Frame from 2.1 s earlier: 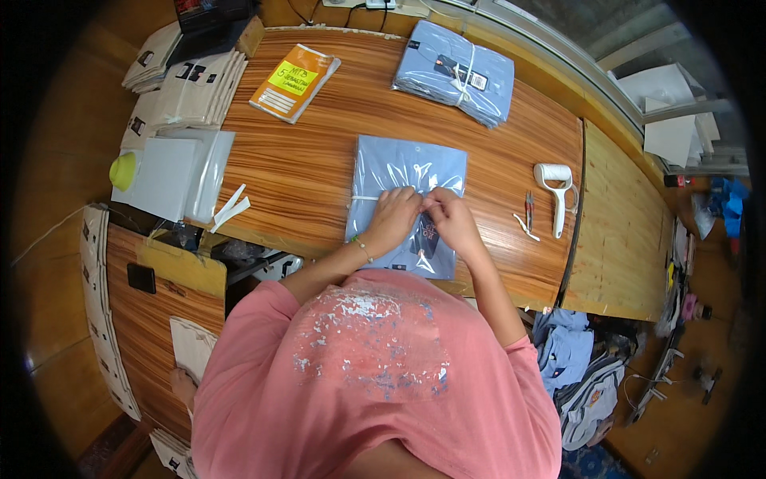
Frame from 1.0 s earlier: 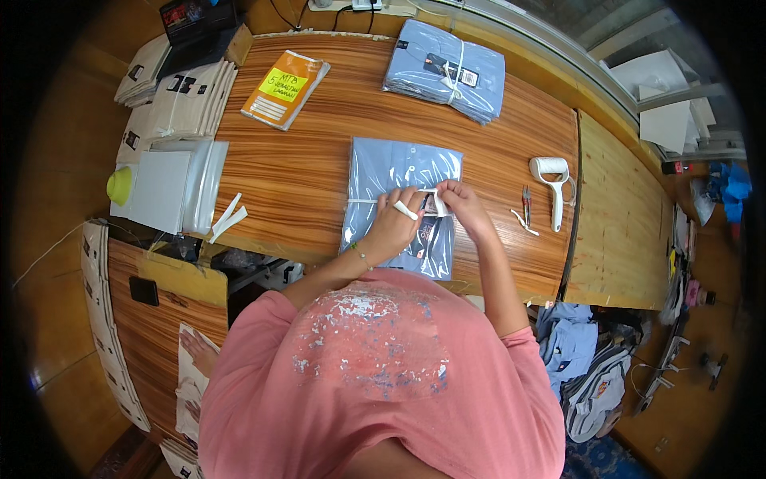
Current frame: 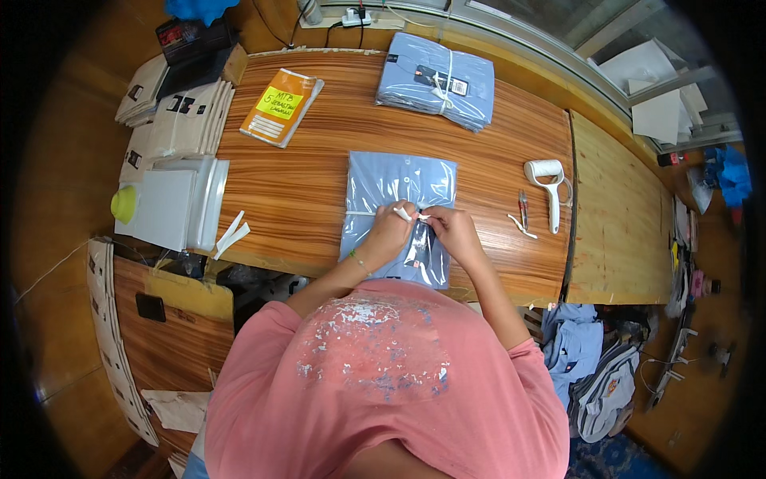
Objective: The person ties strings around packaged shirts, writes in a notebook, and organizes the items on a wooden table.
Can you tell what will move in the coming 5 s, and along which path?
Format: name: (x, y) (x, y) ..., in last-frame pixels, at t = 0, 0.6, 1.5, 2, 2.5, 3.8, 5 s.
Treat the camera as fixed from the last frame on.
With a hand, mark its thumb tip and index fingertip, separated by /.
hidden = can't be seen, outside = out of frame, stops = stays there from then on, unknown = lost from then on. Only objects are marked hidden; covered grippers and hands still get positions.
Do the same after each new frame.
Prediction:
bundle of packaged blue shirts: (400, 216) (400, 216) (400, 216) (400, 216) (400, 216) (400, 216) (438, 59)
white fabric tie string: (418, 216) (439, 223) (436, 222) (436, 229) (434, 222) (434, 225) (418, 80)
left hand: (415, 218)/(412, 218) (435, 216)/(429, 228) (434, 217)/(434, 220) (430, 226)/(439, 226) (432, 223)/(431, 219) (384, 207)/(370, 180) (379, 41)/(383, 51)
right hand: (429, 220)/(426, 213) (456, 227)/(459, 226) (441, 240)/(443, 238) (441, 225)/(434, 218) (441, 222)/(439, 216) (456, 221)/(459, 213) (510, 80)/(500, 84)

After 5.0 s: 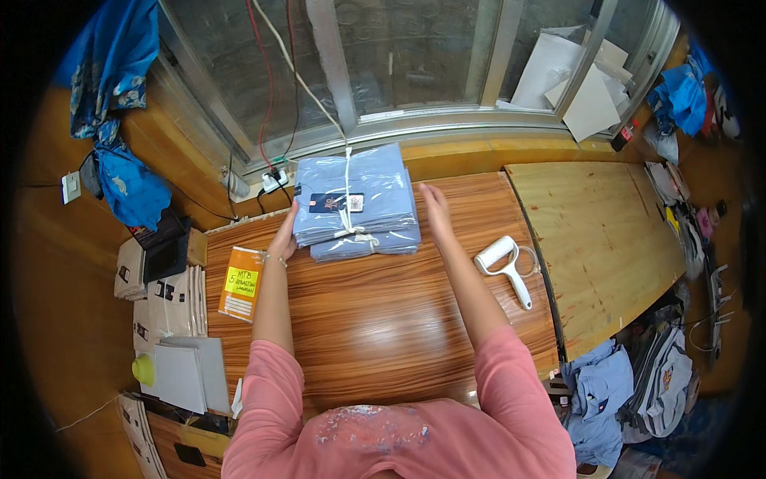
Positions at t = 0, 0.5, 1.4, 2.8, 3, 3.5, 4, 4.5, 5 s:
bundle of packaged blue shirts: (354, 195) (442, 181) (479, 167) stops
bundle of packaged blue shirts: (365, 243) (453, 224) (481, 213) stops
white fabric tie string: (347, 222) (451, 211) (493, 195) stops
orange notebook with yellow label: (242, 284) (242, 284) (242, 284) (371, 335) (367, 338) (373, 336) (380, 333) stops
black pen: hidden hidden hidden hidden hidden (409, 322) (431, 299) (433, 297) (433, 317)
left hand: (297, 203)/(308, 204) (399, 198)/(404, 202) (363, 207)/(334, 198) (339, 364)/(326, 350) (337, 364)/(329, 351) (326, 363)/(315, 348) (336, 373)/(331, 360) stops
right hand: (422, 187)/(419, 191) (497, 169)/(481, 181) (551, 199)/(553, 189) (382, 354)/(398, 323) (369, 372)/(368, 342) (376, 339)/(382, 323) (434, 298)/(445, 300) (429, 285)/(426, 280) (418, 305)/(417, 302)

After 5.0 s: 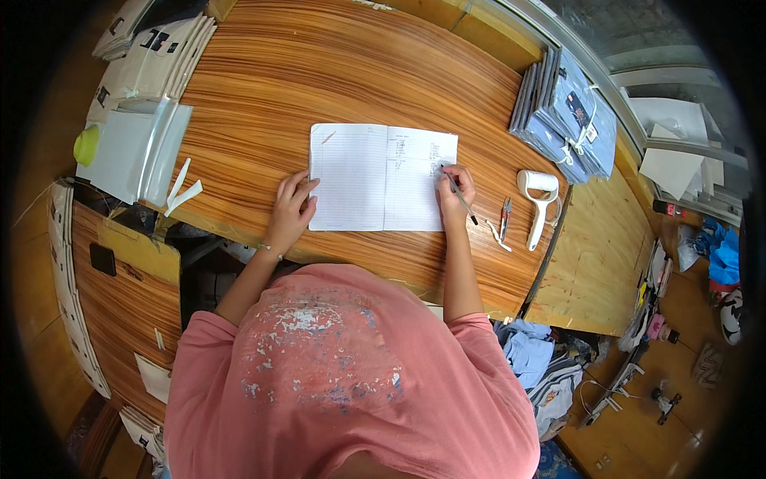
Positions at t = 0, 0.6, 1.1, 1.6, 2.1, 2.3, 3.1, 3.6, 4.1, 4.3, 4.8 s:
orange notebook with yellow label: (385, 177) (386, 177) (386, 177) (386, 177) (385, 177) (384, 178) (437, 182) (450, 188) (347, 95) (298, 44) (253, 6)
left hand: (313, 199)/(317, 182) (313, 199)/(316, 182) (313, 199)/(317, 182) (313, 199)/(317, 182) (313, 198)/(317, 181) (315, 192)/(304, 165) (435, 149)/(433, 154) (483, 229)/(472, 184) (347, 134)/(364, 113) (295, 77)/(312, 63) (156, 81)/(151, 91)
right hand: (445, 173)/(445, 170) (436, 184)/(439, 184) (435, 184)/(439, 185) (437, 184)/(440, 184) (439, 182)/(441, 183) (442, 180)/(445, 178) (404, 186)/(406, 180) (488, 230)/(484, 228) (405, 198)/(401, 196) (342, 163)/(345, 148) (330, 154)/(340, 133)

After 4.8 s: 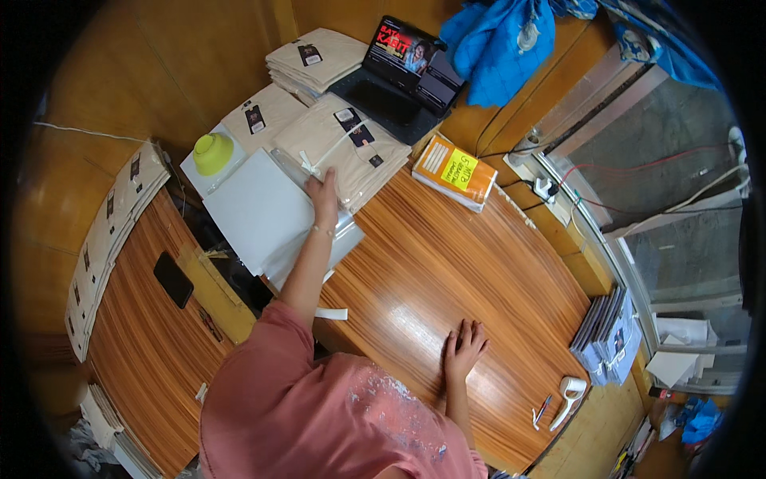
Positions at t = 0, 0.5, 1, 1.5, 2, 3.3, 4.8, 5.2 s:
tied bundle of packaged cream shirts: (341, 148) (349, 134) (354, 150) (352, 157) (355, 161) (358, 153) stops
packaged cream shirts with navy tag: (316, 55) (316, 55) (316, 55) (316, 55) (316, 55) (303, 71) (448, 322) (447, 325)
packaged cream shirts with navy tag: hidden hidden hidden hidden hidden (345, 50) (334, 68) (304, 75)
left hand: (338, 169)/(320, 169) (335, 138)/(332, 137) (337, 154)/(325, 160) (346, 169)/(332, 172) (339, 169)/(327, 170) (295, 92)/(297, 89) (317, 77)/(304, 81) (283, 91)/(283, 89)
right hand: (454, 335)/(467, 322) (456, 332)/(468, 321) (457, 333)/(470, 322) (455, 329)/(468, 319) (455, 331)/(468, 320) (452, 320)/(463, 306) (477, 346)/(468, 337) (478, 345)/(467, 336)

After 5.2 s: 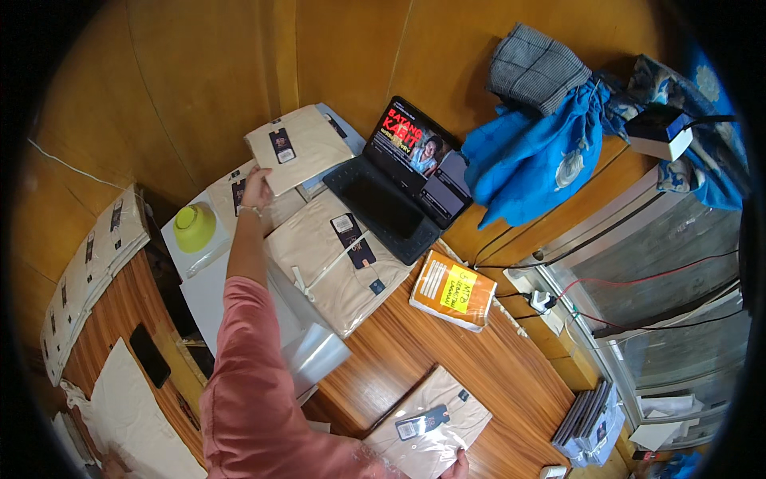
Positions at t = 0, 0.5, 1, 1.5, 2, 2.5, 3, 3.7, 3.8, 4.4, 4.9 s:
packaged cream shirts with navy tag: (429, 428) (427, 426) (428, 432) outside outside outside outside hidden hidden hidden hidden
packaged cream shirts with navy tag: (297, 148) (247, 175) (413, 355) (506, 458) (499, 457) (533, 471) (480, 459) (454, 469) (458, 478) (451, 463) (451, 463)
left hand: (273, 166)/(274, 162) (212, 183)/(218, 174) (322, 333)/(371, 320) (478, 446)/(501, 435) (496, 428)/(500, 419) (564, 435)/(572, 425) (463, 432)/(464, 406) (440, 439)/(439, 412) (459, 446)/(470, 424) (450, 458)/(467, 441) (448, 456)/(465, 440)
right hand: (459, 445)/(448, 434) (463, 448)/(452, 434) (449, 439)/(438, 428) (489, 458)/(500, 448) (541, 470)/(542, 453) outside/(594, 463) (514, 476)/(514, 465) (488, 476)/(502, 466) (494, 471)/(513, 458) (459, 454)/(473, 438) (457, 453)/(470, 437)

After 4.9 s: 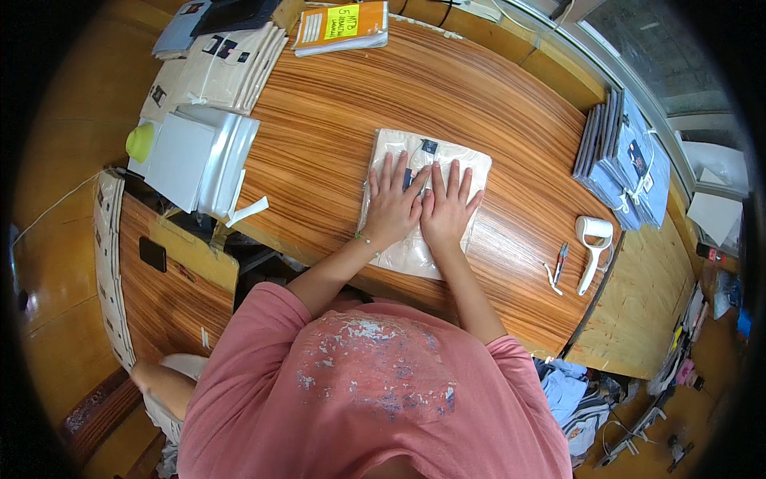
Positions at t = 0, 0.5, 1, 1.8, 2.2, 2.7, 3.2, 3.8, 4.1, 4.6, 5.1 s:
long white fabric strip: (248, 211) (248, 211) (253, 208) (236, 210) (238, 234) (350, 249) (385, 102) (337, 185) (324, 193) (311, 200) (299, 202)
small thread snips: (560, 262) (560, 262) (560, 262) (560, 262) (560, 262) (560, 262) (560, 262) (560, 262) (563, 252) (311, 241) (300, 222)
short white fabric scrap: (552, 280) (552, 280) (552, 280) (552, 280) (552, 280) (552, 280) (552, 280) (552, 280) (548, 261) (318, 274) (299, 248)
left hand: (419, 198)/(427, 169) (421, 189)/(427, 161) (247, 204)/(249, 201) (238, 205)/(239, 196) (289, 211)/(297, 203) (348, 255)/(349, 251) (353, 95)/(343, 101) (318, 188)/(306, 194) (291, 195)/(287, 202) (280, 200)/(277, 209) (280, 210)/(279, 217)
right hand: (429, 192)/(437, 166) (429, 183)/(438, 157) (510, 245)/(526, 236) (510, 237)/(525, 230) (529, 243)/(545, 232) (453, 243)/(448, 228) (529, 144)/(532, 147) (516, 219)/(518, 223) (559, 250)/(571, 254) (319, 219)/(312, 230) (306, 195)/(301, 204)

